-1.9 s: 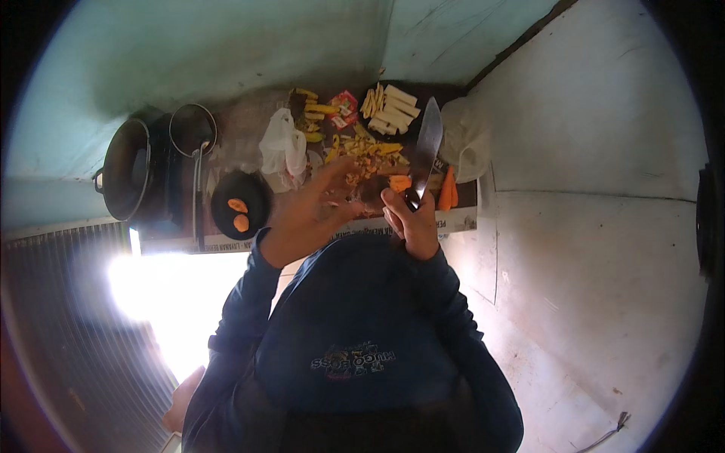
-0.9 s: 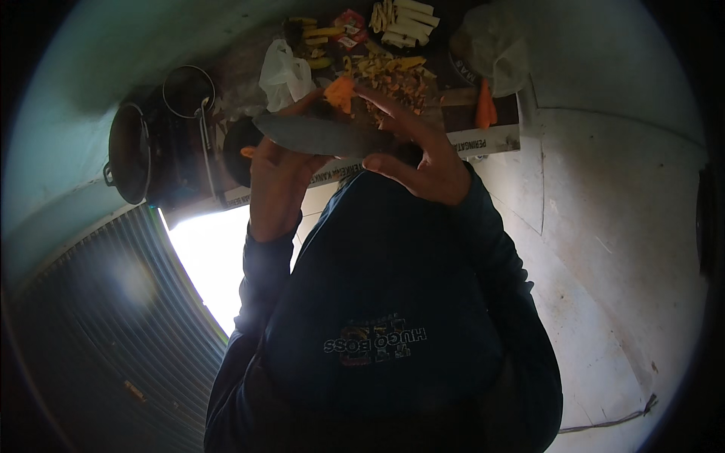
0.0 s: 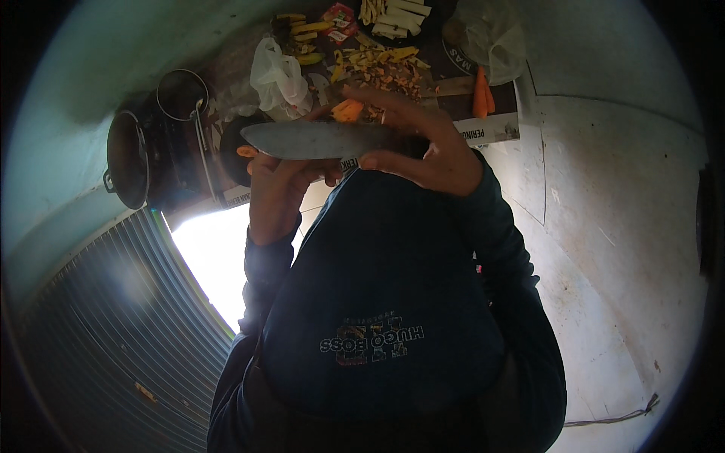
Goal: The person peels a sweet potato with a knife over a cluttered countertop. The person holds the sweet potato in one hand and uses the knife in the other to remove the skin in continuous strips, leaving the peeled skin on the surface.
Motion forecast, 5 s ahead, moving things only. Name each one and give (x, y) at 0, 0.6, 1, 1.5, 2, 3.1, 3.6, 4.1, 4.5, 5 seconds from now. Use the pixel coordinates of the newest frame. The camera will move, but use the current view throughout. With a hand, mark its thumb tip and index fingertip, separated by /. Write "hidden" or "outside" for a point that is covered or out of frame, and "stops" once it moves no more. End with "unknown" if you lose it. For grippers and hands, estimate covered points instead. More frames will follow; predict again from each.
large kitchen knife: (326, 140) (323, 153) (320, 151) (320, 155) (314, 159) (329, 151) (334, 145) (323, 127) (328, 117) (377, 56)
partly peeled sweet potato: (342, 120) (341, 123) (338, 125) (333, 131) (332, 133) (348, 130) (351, 129) (344, 106) (325, 118) (268, 106)
left hand: (309, 140)/(320, 117) (305, 135)/(319, 109) (306, 136)/(320, 111) (321, 152)/(323, 117) (307, 150)/(318, 123) (336, 158)/(330, 129) (335, 156)/(340, 142) (315, 137)/(325, 115) (286, 136)/(311, 112) (243, 127)/(259, 95)
right hand: (366, 177)/(353, 95) (362, 183)/(351, 93) (359, 184)/(346, 91) (355, 188)/(342, 101) (349, 187)/(337, 103) (357, 178)/(355, 105) (364, 170)/(361, 101) (355, 155)/(342, 93) (355, 140)/(342, 100) (391, 96)/(396, 68)

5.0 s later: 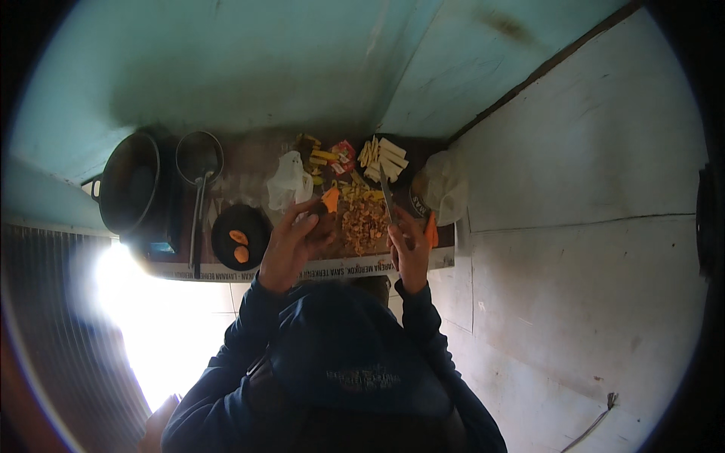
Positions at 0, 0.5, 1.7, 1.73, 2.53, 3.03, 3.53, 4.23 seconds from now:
large kitchen knife: (387, 199) (345, 222) (331, 233) (332, 231) (341, 230) (336, 238) (331, 236) (349, 223)
partly peeled sweet potato: (324, 211) (332, 209) (348, 221) (348, 220) (357, 217) (351, 226) (346, 228) (335, 219)
left hand: (310, 218)/(319, 201) (314, 221)/(322, 204) (327, 236)/(331, 223) (327, 236)/(330, 224) (341, 243)/(342, 222) (333, 250)/(334, 230) (325, 247)/(327, 229) (324, 233)/(324, 209)
right hand: (391, 227)/(395, 209) (354, 249)/(366, 207) (348, 257)/(359, 204) (349, 255)/(360, 202) (354, 254)/(371, 195) (350, 261)/(361, 210) (342, 257)/(355, 211) (358, 236)/(354, 215)

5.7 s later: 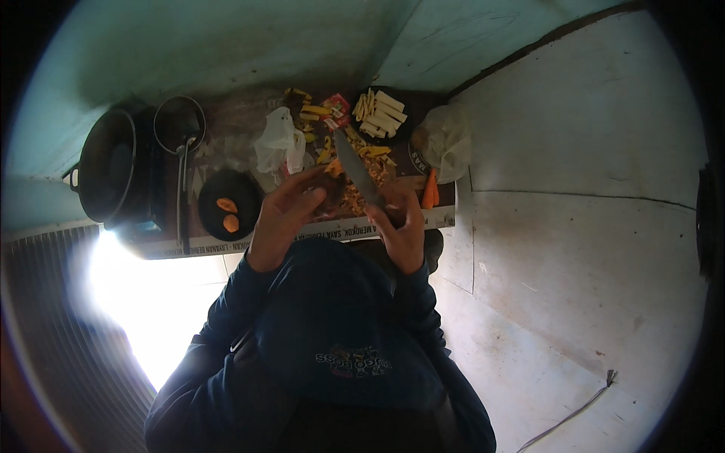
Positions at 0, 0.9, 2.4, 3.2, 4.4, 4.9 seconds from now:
large kitchen knife: (361, 177) (325, 197) (325, 200) (315, 205) (312, 200) (360, 181)
partly peeled sweet potato: (328, 182) (341, 185) (342, 192) (327, 199) (316, 215) (317, 213)
left hand: (318, 189)/(323, 169) (321, 212)/(324, 199) (323, 217)/(319, 196) (303, 217)/(305, 203) (306, 233)/(300, 205) (304, 228)/(307, 198)
right hand: (363, 210)/(380, 186) (339, 229)/(360, 163) (342, 230)/(352, 170) (336, 231)/(342, 180) (324, 227)/(334, 188) (368, 204)/(346, 190)

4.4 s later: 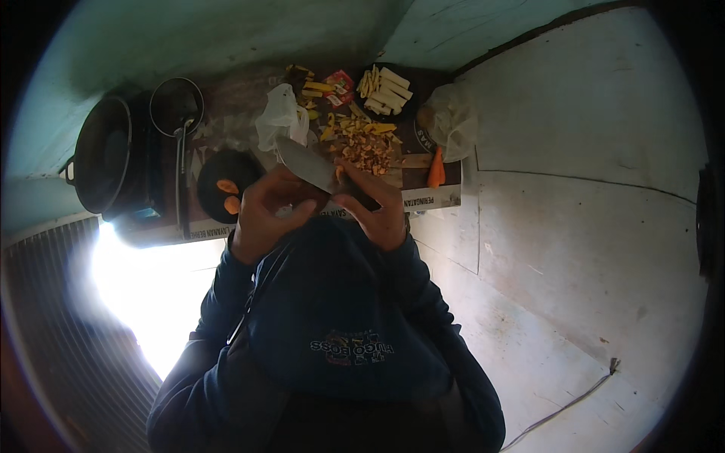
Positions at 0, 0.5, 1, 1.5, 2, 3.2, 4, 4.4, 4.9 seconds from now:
large kitchen knife: (319, 173) (370, 153) (365, 164) (332, 171) (328, 174) (331, 163) (372, 147) (374, 148) (345, 173)
partly peeled sweet potato: (324, 189) (325, 187) (332, 173) (342, 166) (337, 169) (331, 179) (324, 170) (327, 165) (340, 158)
left hand: (314, 207)/(307, 178) (312, 203)/(314, 172) (327, 196)/(319, 162) (332, 203)/(324, 171) (325, 204)/(317, 169) (326, 209)/(320, 173) (313, 185)/(313, 154) (311, 175)/(315, 151) (327, 176)/(320, 149)
right hand: (333, 202)/(343, 160) (379, 177)/(355, 163) (371, 190)/(377, 155) (347, 202)/(372, 147) (344, 210)/(361, 151) (341, 197)/(357, 156) (380, 175)/(389, 161) (377, 181)/(390, 161) (361, 206)/(381, 154)

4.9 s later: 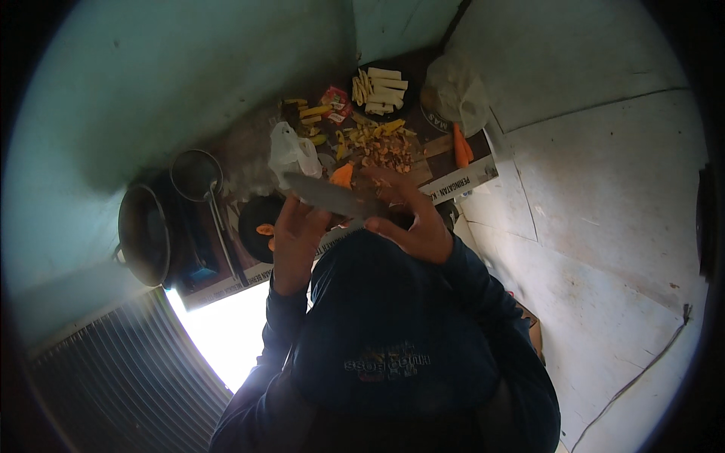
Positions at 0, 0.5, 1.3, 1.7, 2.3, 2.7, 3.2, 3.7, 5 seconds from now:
large kitchen knife: (341, 200) (331, 219) (330, 226) (330, 234) (329, 235) (326, 218) (328, 218) (334, 216) (405, 163)
partly peeled sweet potato: (338, 185) (343, 189) (342, 190) (341, 197) (342, 201) (338, 195) (336, 195) (342, 193) (331, 198)
left hand: (328, 208)/(319, 182) (344, 228)/(326, 185) (340, 222)/(322, 185) (331, 221)/(322, 191) (342, 229)/(325, 194) (349, 229)/(332, 200) (340, 230)/(326, 206) (338, 228)/(332, 208) (312, 212)/(325, 190)
right hand: (367, 226)/(371, 169) (359, 244)/(364, 159) (356, 248)/(364, 165) (358, 253)/(359, 170) (358, 253)/(357, 176) (349, 241)/(352, 172) (352, 239)/(351, 172) (359, 235)/(359, 169) (409, 170)/(397, 153)

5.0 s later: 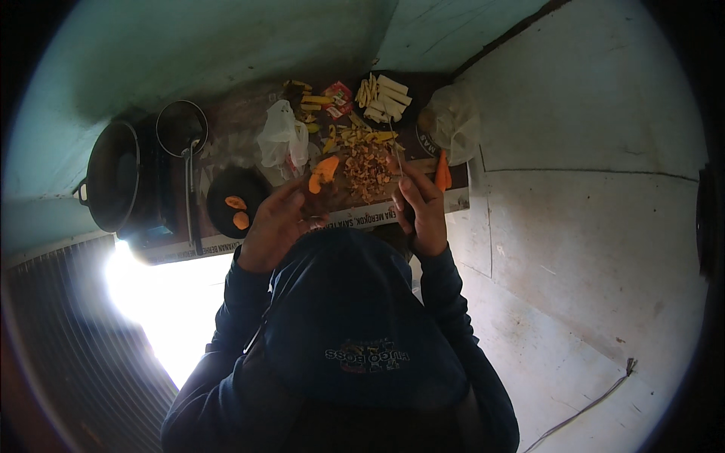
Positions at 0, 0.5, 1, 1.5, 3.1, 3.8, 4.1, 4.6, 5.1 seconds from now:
large kitchen knife: (400, 172) (367, 186) (331, 208) (339, 207) (326, 184) (334, 174) (361, 158) (404, 152) (365, 186)
partly peeled sweet potato: (321, 186) (342, 179) (350, 185) (351, 193) (342, 188) (345, 178) (350, 186) (339, 173) (352, 169)
left hand: (300, 194)/(315, 177) (318, 189)/(334, 169) (329, 200)/(335, 177) (315, 204)/(333, 204) (326, 209)/(331, 194) (332, 203)/(330, 177) (334, 202)/(337, 177) (329, 194)/(327, 162) (348, 197)/(339, 159)
right hand: (403, 180)/(394, 161) (375, 212)/(393, 154) (355, 235)/(373, 151) (361, 235)/(368, 167) (336, 216)/(358, 161) (340, 205)/(355, 169) (371, 200)/(365, 175) (407, 178)/(407, 157) (374, 211)/(391, 159)

